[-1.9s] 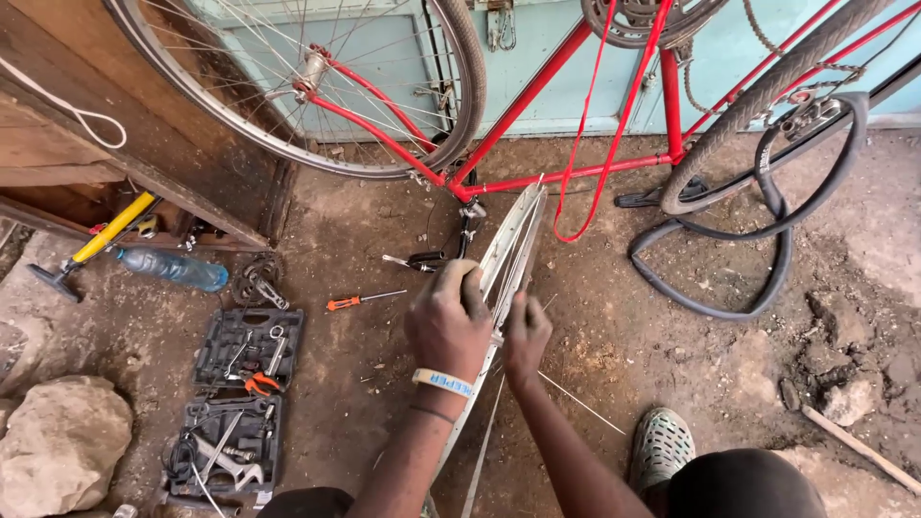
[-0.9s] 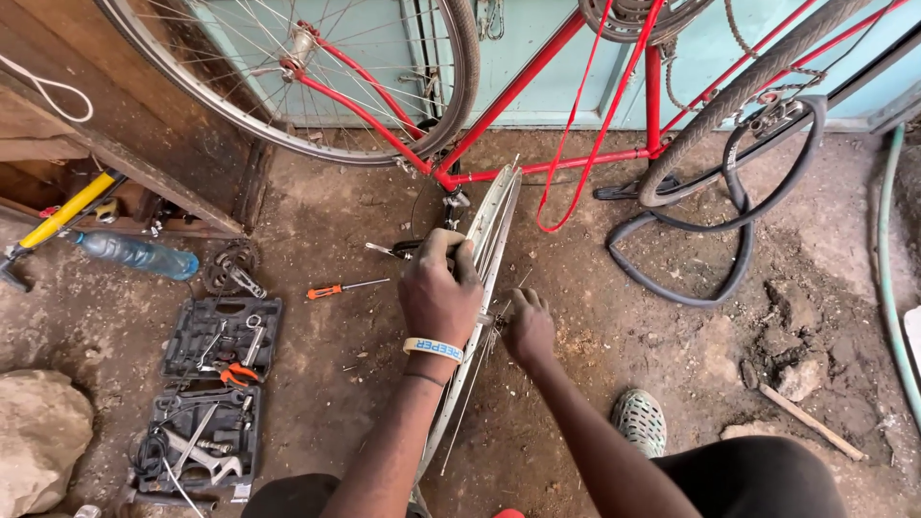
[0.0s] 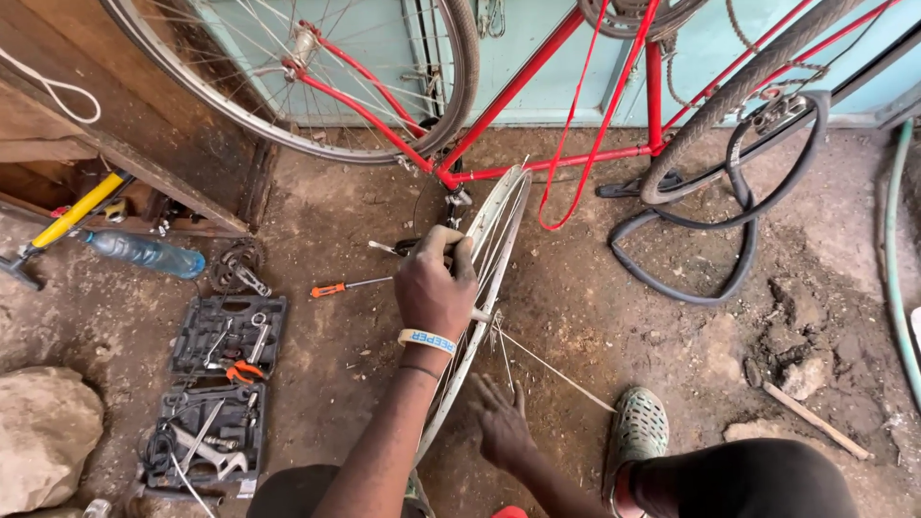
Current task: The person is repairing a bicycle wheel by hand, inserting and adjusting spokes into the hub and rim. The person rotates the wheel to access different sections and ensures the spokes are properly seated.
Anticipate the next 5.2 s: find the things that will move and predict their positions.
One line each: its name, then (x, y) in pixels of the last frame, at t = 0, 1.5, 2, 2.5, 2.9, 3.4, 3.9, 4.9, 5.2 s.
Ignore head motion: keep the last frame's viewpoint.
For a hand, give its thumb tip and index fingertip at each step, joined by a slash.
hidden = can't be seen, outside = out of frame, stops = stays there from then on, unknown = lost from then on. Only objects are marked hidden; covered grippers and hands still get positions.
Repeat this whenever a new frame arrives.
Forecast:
silver spoked bicycle wheel without tire: (472, 312) (484, 308) (488, 336) (465, 353) (450, 329) (494, 311) (464, 289) (418, 308) (423, 289)
left hand: (465, 242)/(463, 249) (489, 244)/(483, 243) (456, 321)/(459, 309) (441, 297)/(396, 258) (398, 287)/(367, 270) (442, 288)/(433, 285) (405, 259)/(387, 268) (400, 219)/(377, 243) (386, 226)/(359, 254)
right hand: (494, 429)/(466, 403) (487, 343)/(494, 296) (485, 377)/(495, 343) (497, 358)/(495, 344) (509, 296)/(507, 271) (512, 323)/(552, 318) (469, 318)/(505, 296) (423, 347)/(474, 312) (435, 332)/(464, 293)

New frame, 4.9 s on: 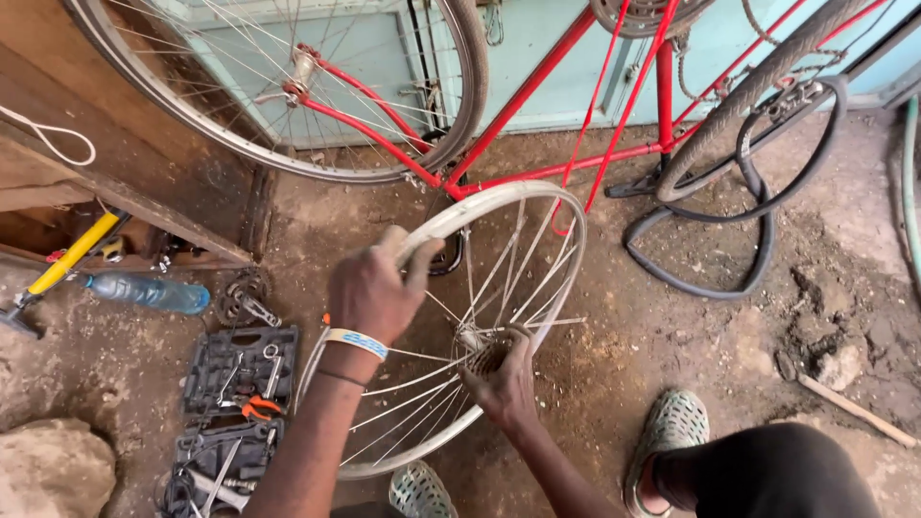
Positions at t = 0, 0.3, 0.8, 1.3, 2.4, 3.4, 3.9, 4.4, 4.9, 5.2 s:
silver spoked bicycle wheel without tire: (453, 331) (457, 310) (474, 304) (475, 308) (518, 296) (536, 276) (540, 252) (559, 264) (549, 261) (550, 258)
left hand: (436, 241)/(410, 268) (422, 249)/(393, 281) (391, 258)/(366, 302) (423, 299)/(399, 322) (533, 341)/(531, 357) (515, 332)/(511, 366) (458, 289)/(464, 303) (443, 301)/(435, 300) (451, 272)/(433, 268) (454, 275)/(438, 269)
right hand: (456, 369)/(506, 328) (467, 352)/(494, 309) (469, 357)/(505, 313) (485, 390)/(497, 315) (604, 218)/(593, 218) (580, 214)/(548, 207) (587, 230)/(582, 256) (590, 221)/(584, 243) (611, 206)/(600, 231) (611, 203)/(600, 228)

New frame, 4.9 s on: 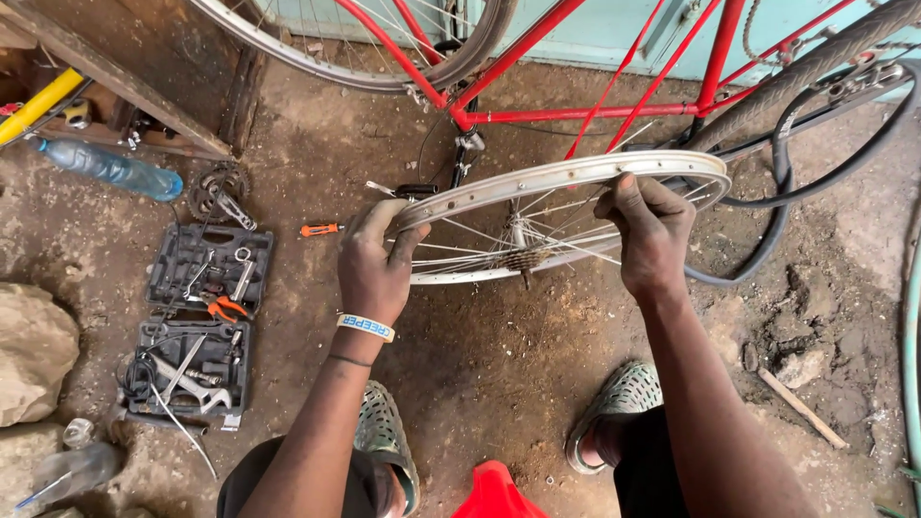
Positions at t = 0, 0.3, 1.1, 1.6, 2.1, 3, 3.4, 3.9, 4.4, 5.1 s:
silver spoked bicycle wheel without tire: (540, 223) (541, 221) (571, 228) (533, 234) (522, 230) (537, 240) (533, 240) (538, 235) (544, 232) (560, 222)
left hand: (428, 216)/(410, 206) (431, 220)/(415, 209) (467, 263)/(454, 257) (501, 282)/(471, 290) (516, 284)/(494, 285) (511, 297)/(516, 304) (501, 301)/(528, 280) (509, 300)/(527, 285) (504, 293)/(516, 273) (472, 297)/(491, 300)
right hand: (623, 174)/(604, 200) (623, 170)/(605, 196) (724, 162)/(695, 172) (626, 164)/(630, 145) (564, 219)/(562, 210) (578, 222)/(573, 212) (577, 219)/(567, 203) (562, 221)/(557, 211) (567, 217)/(567, 217) (633, 180)/(626, 176)

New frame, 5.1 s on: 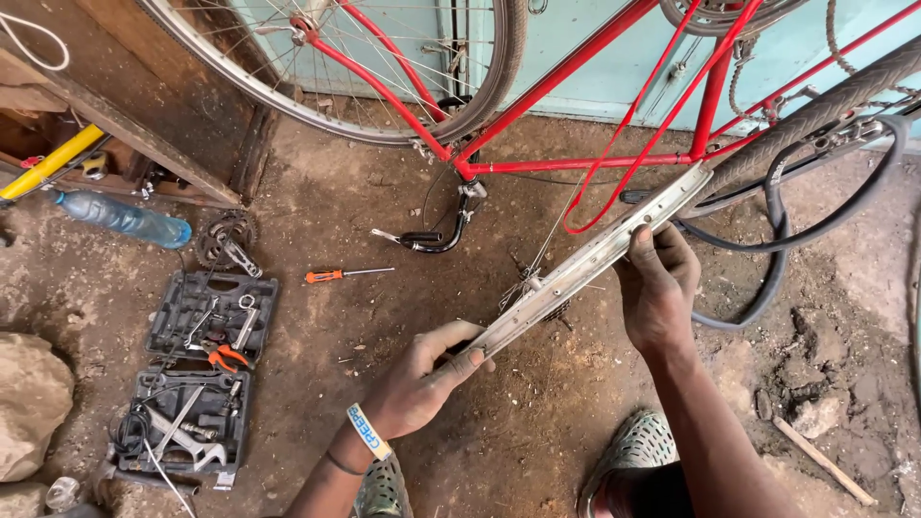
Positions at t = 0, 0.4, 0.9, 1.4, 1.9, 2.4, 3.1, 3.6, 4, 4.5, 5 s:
silver spoked bicycle wheel without tire: (568, 276) (574, 279) (583, 277) (577, 283) (530, 301) (528, 299) (494, 318) (520, 301) (533, 297) (518, 305) (563, 289)
left hand: (483, 353)/(502, 354) (489, 337)/(504, 338) (452, 336)/(470, 315) (451, 341)/(470, 341) (420, 304)/(437, 324) (465, 337)/(473, 319) (446, 341)/(453, 309) (453, 350)/(460, 352) (487, 355)/(494, 359) (471, 350)/(484, 349) (445, 352)/(473, 333)
right hand: (638, 235)/(631, 231) (652, 236)/(643, 240) (688, 223)/(676, 237) (712, 219)/(698, 235) (686, 215)/(668, 229) (683, 211)/(652, 220) (513, 297)/(483, 295) (558, 234)/(562, 230) (563, 228)/(578, 223) (576, 221)/(581, 210) (695, 185)/(684, 187)

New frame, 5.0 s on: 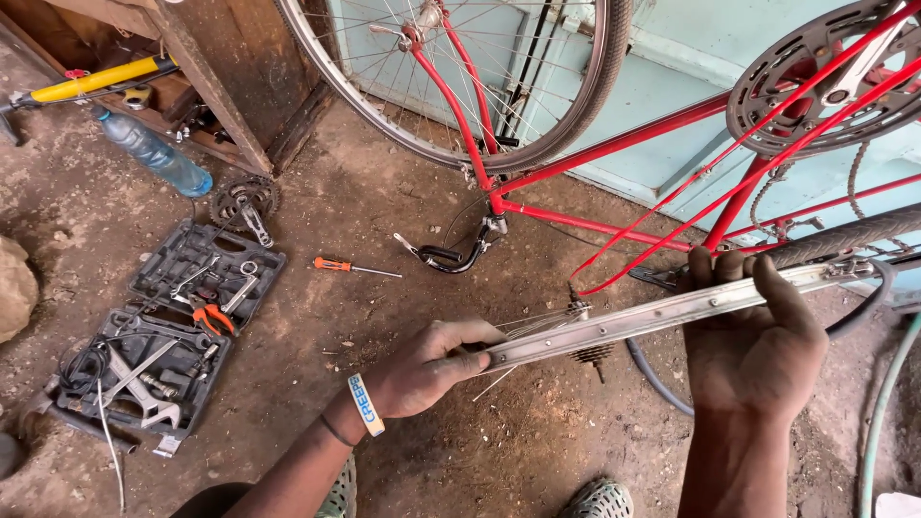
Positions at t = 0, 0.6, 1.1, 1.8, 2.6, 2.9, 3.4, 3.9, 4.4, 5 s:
silver spoked bicycle wheel without tire: (619, 328) (637, 343) (670, 357) (661, 362) (622, 331) (557, 336) (520, 308) (550, 329) (574, 339) (640, 332)
left hand: (491, 359)/(513, 349) (498, 349)/(505, 367) (497, 384)/(522, 368) (509, 392)/(523, 381) (532, 344)/(536, 367) (533, 322)/(498, 360) (492, 318)/(524, 300) (514, 353)/(487, 379) (537, 360)/(532, 375) (535, 362)/(526, 377)
right hand: (762, 268)/(750, 267) (844, 286)/(857, 292) (888, 323)/(905, 297) (907, 326)/outside (804, 263)/(790, 286) (684, 275)/(671, 322) (564, 294)/(560, 291) (713, 276)/(672, 261) (668, 272)/(661, 269) (874, 280)/(825, 282)

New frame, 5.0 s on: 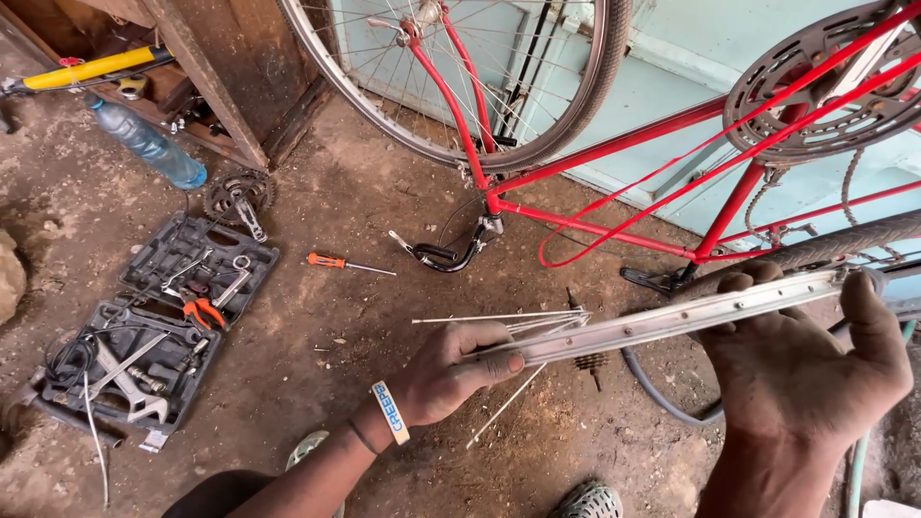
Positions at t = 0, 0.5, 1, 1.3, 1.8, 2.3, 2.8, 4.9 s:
silver spoked bicycle wheel without tire: (626, 334) (620, 342) (545, 317) (528, 313) (586, 316) (622, 330) (628, 334) (628, 367)
left hand: (522, 362)/(512, 377) (513, 348)/(498, 383) (493, 319)/(502, 342) (494, 324)/(489, 349) (480, 318)/(475, 349) (461, 308)/(479, 322) (499, 340)/(493, 353) (540, 380)/(524, 404)
right hand: (857, 286)/(810, 287) (860, 285)/(810, 280) (635, 288)/(653, 271) (608, 275)/(590, 273) (794, 268)/(698, 248) outside/(784, 296) (839, 337)/(811, 273) (794, 332)/(785, 311)

